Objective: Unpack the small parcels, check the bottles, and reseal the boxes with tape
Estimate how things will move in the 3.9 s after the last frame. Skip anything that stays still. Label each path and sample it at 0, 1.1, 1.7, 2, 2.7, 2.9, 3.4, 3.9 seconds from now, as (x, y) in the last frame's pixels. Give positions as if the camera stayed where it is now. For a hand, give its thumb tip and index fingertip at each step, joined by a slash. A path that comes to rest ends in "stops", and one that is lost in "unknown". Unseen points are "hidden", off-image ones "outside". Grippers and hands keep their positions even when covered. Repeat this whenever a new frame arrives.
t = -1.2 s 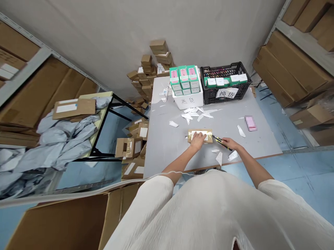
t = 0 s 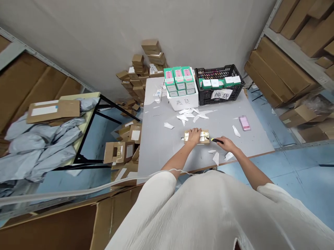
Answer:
black and yellow utility knife: (218, 141) (215, 132) (203, 131) (206, 134) (211, 132) (211, 132) (213, 134) (208, 136)
left hand: (198, 137)/(202, 130) (200, 141)/(199, 132) (192, 144)/(191, 143) (195, 138)/(193, 134) (191, 146)/(201, 134) (191, 146)/(201, 135) (196, 145)/(201, 135) (196, 146)/(201, 138)
right hand: (217, 142)/(214, 140) (216, 135)/(216, 131) (204, 135)/(204, 132) (206, 137)/(207, 136) (210, 133)/(211, 133) (211, 134)/(211, 136) (214, 136)/(214, 136) (210, 137)/(210, 137)

